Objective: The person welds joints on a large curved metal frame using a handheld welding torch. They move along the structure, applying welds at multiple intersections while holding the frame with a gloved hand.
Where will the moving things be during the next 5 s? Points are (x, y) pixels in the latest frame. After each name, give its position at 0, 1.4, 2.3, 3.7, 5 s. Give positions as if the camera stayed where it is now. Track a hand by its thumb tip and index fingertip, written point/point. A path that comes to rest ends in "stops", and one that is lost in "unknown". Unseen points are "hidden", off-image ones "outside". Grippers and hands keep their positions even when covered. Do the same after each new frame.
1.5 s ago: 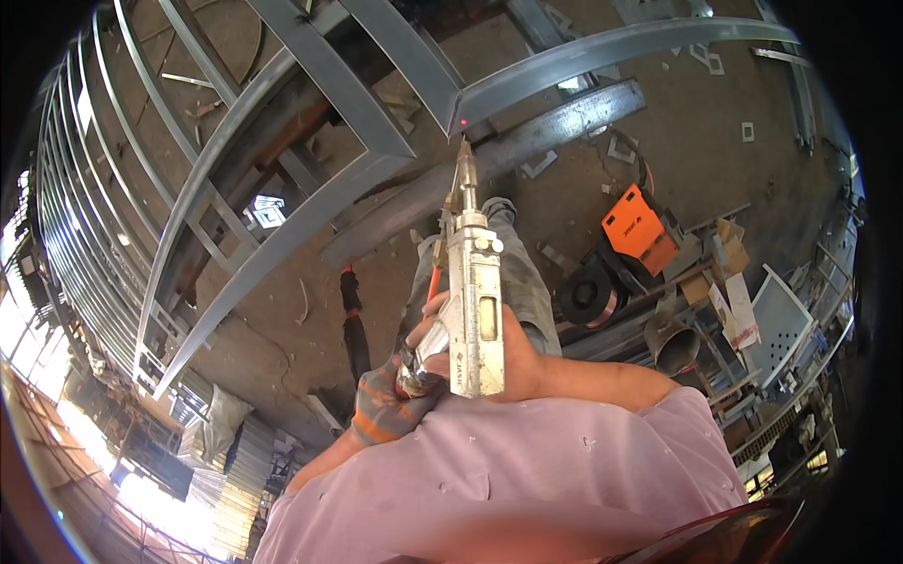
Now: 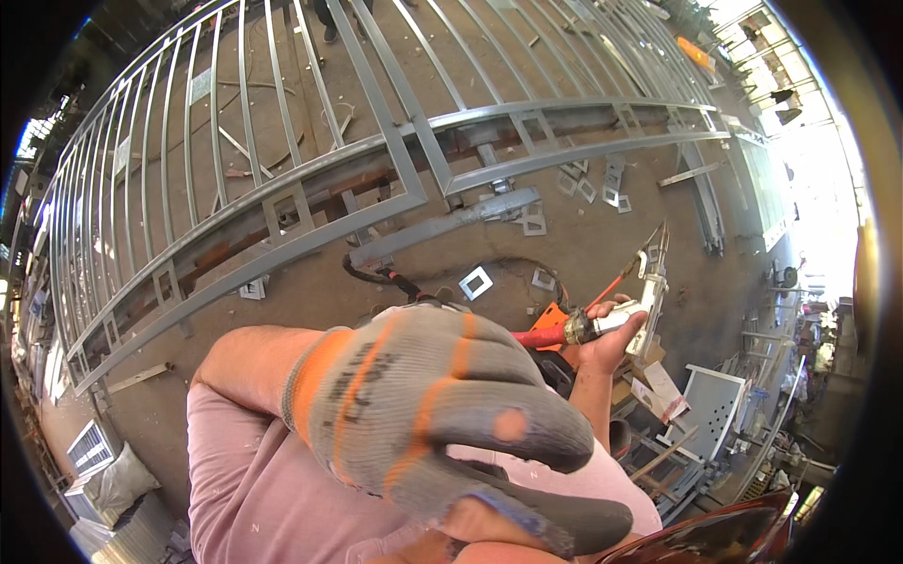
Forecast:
handheld welding torch with red and black cable: (648, 299) (465, 172) (469, 171) (476, 174) (475, 184)
left hand: (503, 479)/(547, 480) (367, 273)/(352, 237) (359, 277)/(356, 254) stops
right hand: (647, 316)/(617, 297) (453, 191)/(458, 181) (454, 191)/(460, 184) (462, 191)/(468, 185) (463, 201)/(468, 195)

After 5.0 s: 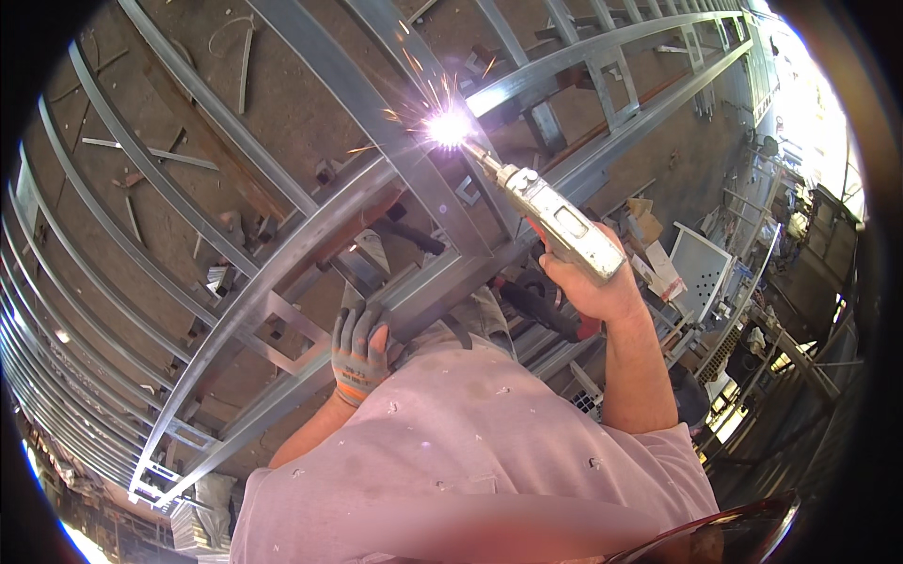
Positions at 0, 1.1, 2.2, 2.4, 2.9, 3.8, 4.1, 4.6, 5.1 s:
handheld welding torch with red and black cable: (556, 219) (538, 254) (490, 245) (489, 245) (489, 248) (498, 250) (498, 250) (502, 258) (508, 260)
right hand: (546, 258)/(545, 235) (531, 287)/(534, 268) (491, 276)/(501, 268) (491, 276)/(500, 267) (493, 277)/(500, 265) (500, 282)/(506, 270) (502, 286)/(508, 273) (506, 290)/(510, 274) (505, 297)/(512, 278)

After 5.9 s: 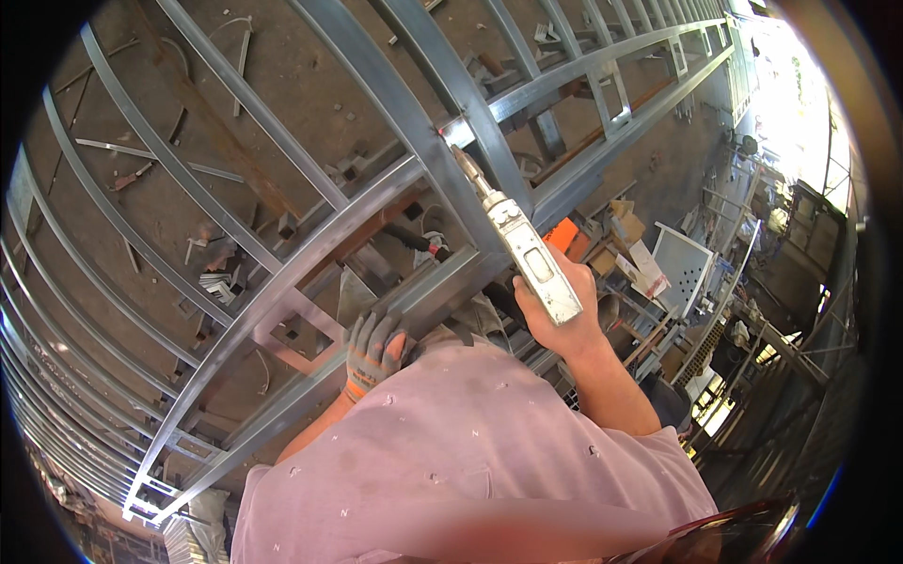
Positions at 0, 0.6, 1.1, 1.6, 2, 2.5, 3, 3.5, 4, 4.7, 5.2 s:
handheld welding torch with red and black cable: (528, 252) (507, 241) (506, 244) (510, 242) (512, 246) (513, 248) (513, 252) (511, 257) (522, 250) (494, 208) (606, 263)
left hand: (409, 338)/(398, 327) (405, 338)/(400, 331) (410, 338)/(398, 330) (412, 339)/(398, 328) (414, 340)/(398, 331) (411, 338)/(395, 331) (408, 337)/(394, 330) (404, 337)/(391, 328) (401, 335)/(385, 318) (374, 320)/(357, 302) (404, 361)/(388, 352)
right hand: (523, 282)/(528, 267) (512, 269)/(518, 258) (511, 273)/(518, 260) (515, 274)/(519, 258) (516, 277)/(521, 262) (518, 280)/(523, 266) (519, 285)/(523, 268) (514, 289)/(523, 274) (523, 284)/(526, 258) (508, 237)/(507, 219) (582, 285)/(587, 274)

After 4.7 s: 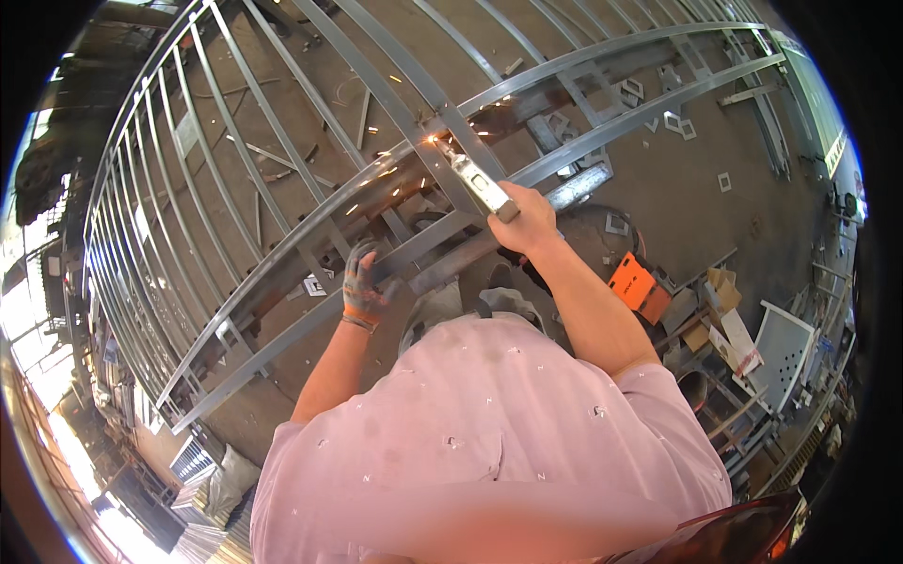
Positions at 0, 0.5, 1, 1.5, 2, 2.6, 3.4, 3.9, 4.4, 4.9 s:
handheld welding torch with red and black cable: (481, 186) (626, 264) (676, 297) (622, 277) (573, 247) (557, 227) (558, 212) (562, 206) (568, 206) (571, 210)
left hand: (395, 280)/(376, 251) (411, 324)/(393, 301) (415, 295)/(404, 266) (475, 259)/(473, 220) (400, 284)/(364, 241) (344, 290)/(316, 265) (340, 291)/(315, 267) (353, 290)/(312, 266) (346, 302)/(311, 267) (343, 298)/(310, 266)
right hand: (495, 212)/(497, 198) (600, 288)/(605, 276) (628, 314)/(635, 308) (609, 299)/(610, 282) (574, 269)/(575, 259) (561, 247)/(553, 238) (569, 242)/(556, 231) (573, 236)/(560, 220) (580, 236)/(568, 212) (586, 240)/(570, 219)

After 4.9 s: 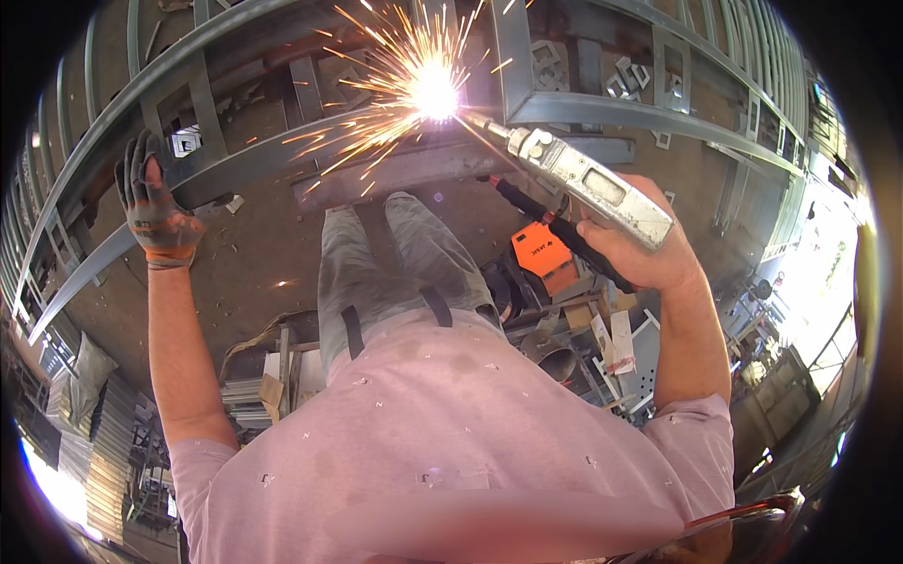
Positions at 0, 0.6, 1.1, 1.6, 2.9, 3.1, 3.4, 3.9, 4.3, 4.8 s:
handheld welding torch with red and black cable: (587, 180) (589, 189) (593, 194) (594, 203) (627, 253) (634, 216) (584, 231) (428, 161) (477, 91) (478, 69)
left hand: (188, 196)/(151, 135) (193, 200)/(152, 139) (207, 180)/(151, 138) (196, 189)/(151, 138) (396, 289)/(429, 229) (362, 307)/(395, 263) (239, 303)/(238, 279) (88, 382)/(73, 359) unknown
right hand: (589, 229)/(578, 189) (591, 233)/(578, 195) (596, 236)/(578, 209) (595, 246)/(580, 224) (556, 282)/(576, 258) (571, 288)/(586, 260) (531, 195)/(503, 195) (427, 110)/(399, 106) (429, 53)/(421, 47) (431, 24)/(426, 16)

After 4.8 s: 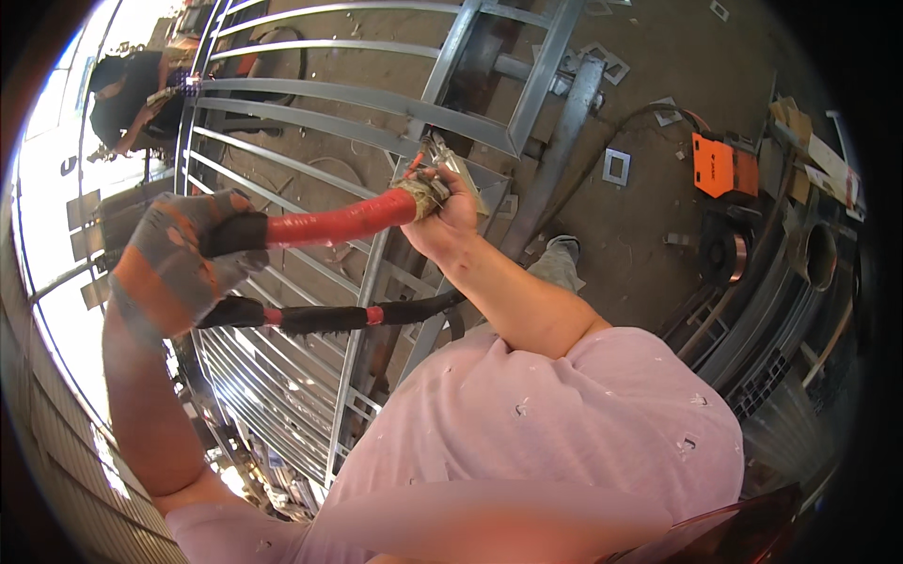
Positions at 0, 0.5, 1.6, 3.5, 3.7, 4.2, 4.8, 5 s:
handheld welding torch with red and black cable: (446, 176) (442, 172) (443, 168) (448, 168) (481, 187) (477, 155) (464, 116) (459, 108)
left hand: (254, 264)/(252, 226) (220, 214)/(214, 148) (206, 217)/(208, 144) (237, 323)/(209, 268) (320, 399)/(298, 351) (400, 396)/(366, 350) (384, 327)/(356, 262) (372, 317)/(336, 239)
right hand: (441, 164)/(433, 166) (431, 157)/(425, 156) (422, 164)/(422, 164) (430, 169)/(426, 167) (473, 180)/(455, 190) (495, 133)/(468, 147) (483, 140)/(468, 153) (475, 140)/(461, 151)

